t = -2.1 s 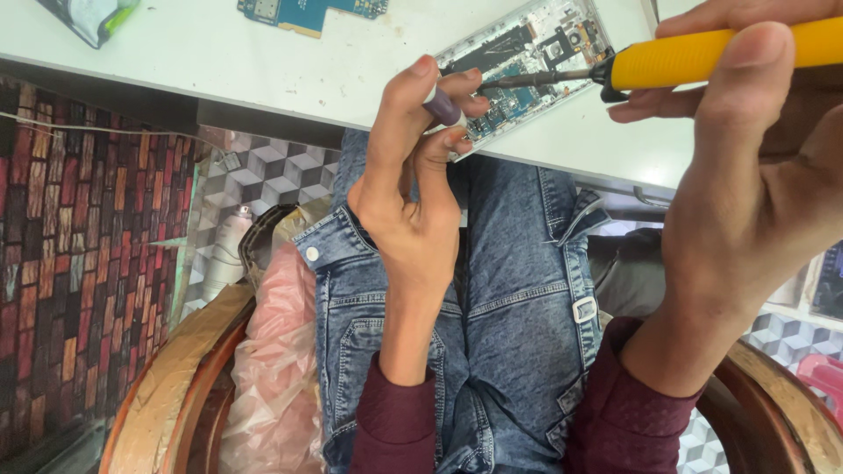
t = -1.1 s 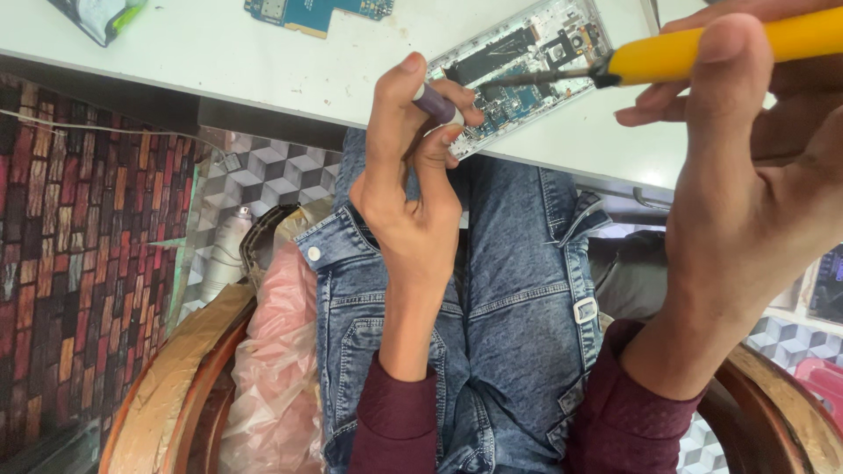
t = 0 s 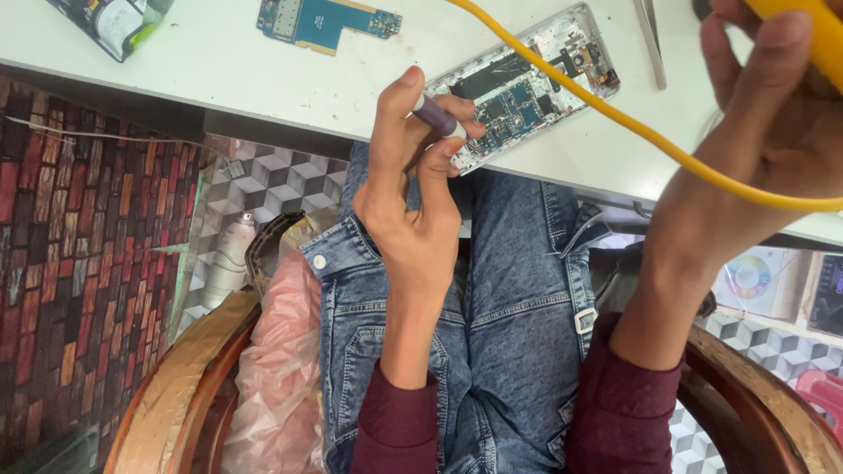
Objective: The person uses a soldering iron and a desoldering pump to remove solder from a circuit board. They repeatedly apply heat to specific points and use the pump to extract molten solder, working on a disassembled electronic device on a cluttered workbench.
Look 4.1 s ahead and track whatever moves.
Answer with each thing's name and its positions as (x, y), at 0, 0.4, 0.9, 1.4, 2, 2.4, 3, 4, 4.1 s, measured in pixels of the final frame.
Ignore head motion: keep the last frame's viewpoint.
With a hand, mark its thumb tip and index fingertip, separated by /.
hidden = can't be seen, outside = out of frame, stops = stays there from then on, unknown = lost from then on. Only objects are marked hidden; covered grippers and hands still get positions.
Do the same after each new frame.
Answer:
yellow soldering iron: (810, 20) (728, 64) (724, 74) (711, 80) (694, 92) (673, 101) hidden (616, 149) (614, 151)
purple and white precision screwdriver: (437, 117) (441, 132) (440, 136) (440, 138) (440, 143) (442, 147) (451, 166) stops
left hand: (443, 134)/(414, 83) (447, 145)/(419, 102) (446, 148)/(419, 109) (446, 150)/(418, 114) (446, 153)/(420, 121) (448, 157)/(423, 125) (457, 164)/(437, 141) (454, 176)/(433, 158) (455, 175)/(435, 157)
right hand: (775, 58)/(771, 11) (699, 91)/(698, 61) (696, 103)/(695, 74) (677, 103)/(679, 76) (663, 107)/(659, 87) (644, 110)/(652, 88) (648, 161)/(634, 133) (636, 190)/(616, 152) (633, 191)/(613, 154)

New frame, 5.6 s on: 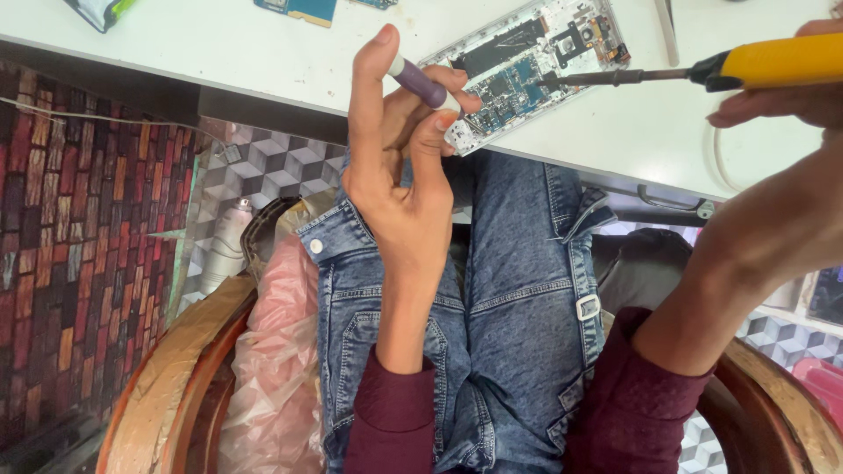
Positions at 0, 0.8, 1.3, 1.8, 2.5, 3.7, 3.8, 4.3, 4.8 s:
yellow soldering iron: (803, 61) (702, 123) (626, 132) (582, 157) (555, 170) (544, 173) (545, 172) stops
purple and white precision screwdriver: (421, 84) (432, 136) (446, 149) (463, 162) (463, 170) (460, 170) (460, 168) (453, 161) (453, 160)
left hand: (436, 103)/(384, 45) (442, 150)/(407, 118) (452, 154)/(432, 133) (465, 165)/(452, 150) (464, 177)/(454, 161) (462, 175)/(453, 157) (462, 174)/(453, 156) (459, 167)/(441, 148) (459, 165)/(442, 144)
right hand: outside/(760, 78) (735, 169)/(705, 131) (646, 159)/(626, 140) (594, 170)/(582, 158) (548, 172)/(556, 166) (535, 175)/(550, 166) (536, 173)/(551, 165) (536, 168)/(549, 161) (542, 167)/(555, 160)

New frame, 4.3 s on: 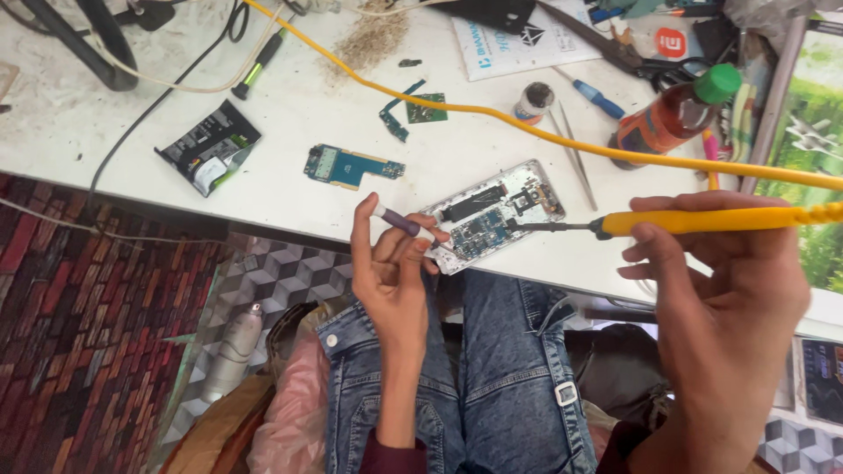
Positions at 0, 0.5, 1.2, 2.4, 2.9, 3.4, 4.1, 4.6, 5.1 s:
yellow soldering iron: (674, 221) (748, 198) (747, 207) (799, 208) (828, 207) outside outside outside outside
purple and white precision screwdriver: (402, 222) (387, 207) (444, 208) (449, 208) (445, 203) (448, 199) (444, 197) (431, 200) (428, 190)
left hand: (418, 235)/(373, 191) (405, 221)/(355, 162) (437, 230)/(443, 157) (451, 231)/(444, 161) (447, 231)/(435, 153) (453, 227)/(435, 146) (454, 227)/(428, 141) (443, 231)/(407, 142) (442, 225)/(409, 137)
right hand: (646, 226)/(696, 199) (716, 204)/(790, 166) (703, 211)/(785, 166) (745, 215)/(834, 162) (763, 216)/outside (796, 212)/outside (825, 213)/outside (807, 214)/outside (798, 222)/outside

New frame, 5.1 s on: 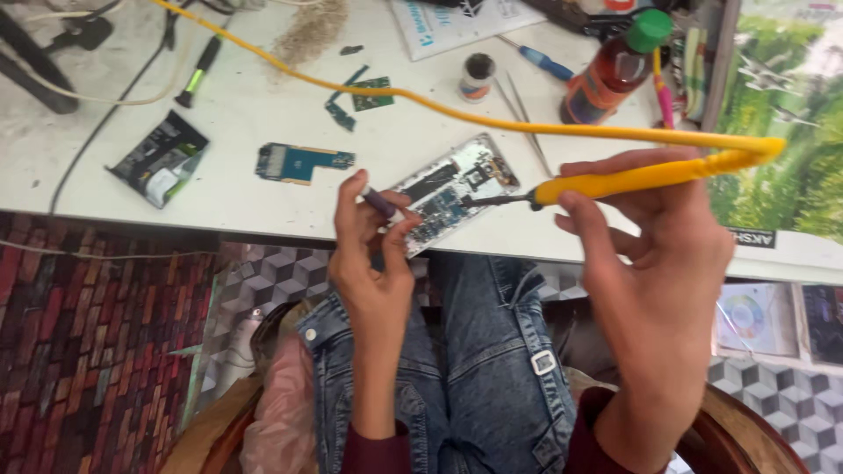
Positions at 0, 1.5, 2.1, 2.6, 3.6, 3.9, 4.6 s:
yellow soldering iron: (602, 184) (545, 130) (566, 138) (593, 160) (540, 175) (531, 176) (527, 177)
left hand: (397, 224)/(360, 172) (400, 224)/(366, 178) (403, 225)/(365, 179) (401, 222)/(362, 175) (398, 220)/(349, 177) (399, 219)/(342, 178) (397, 220)/(339, 179)
right hand: (571, 196)/(608, 159) (526, 129)/(543, 115) (546, 137)/(568, 133) (574, 161)/(615, 148) (522, 175)/(556, 143) (514, 180)/(549, 149) (507, 179)/(540, 148)

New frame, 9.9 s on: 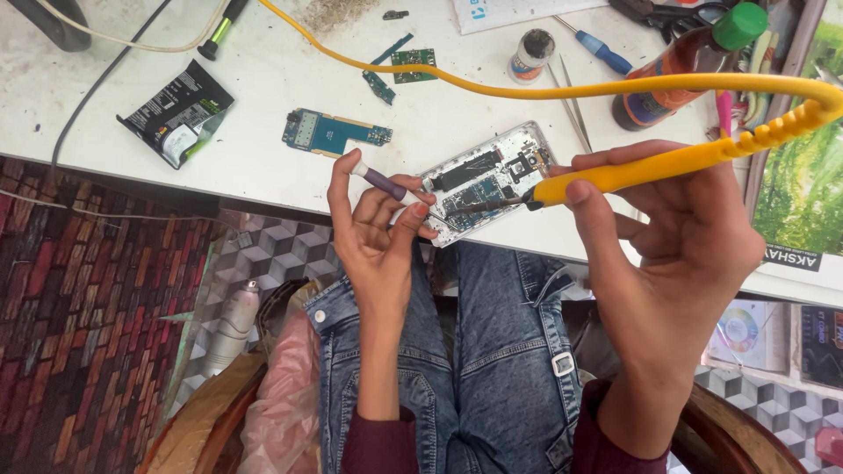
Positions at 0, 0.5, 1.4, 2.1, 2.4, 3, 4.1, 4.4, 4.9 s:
yellow soldering iron: (606, 178) (606, 179) (608, 180) (609, 180) (608, 184) (600, 186) (606, 197) (613, 196) (621, 192)
right hand: (581, 181)/(632, 139) (582, 181)/(632, 142) (584, 182)/(632, 144) (585, 184)/(633, 146) (585, 185)/(633, 148) (579, 187)/(626, 147) (586, 200)/(631, 162) (589, 197)/(636, 158) (598, 196)/(649, 153)

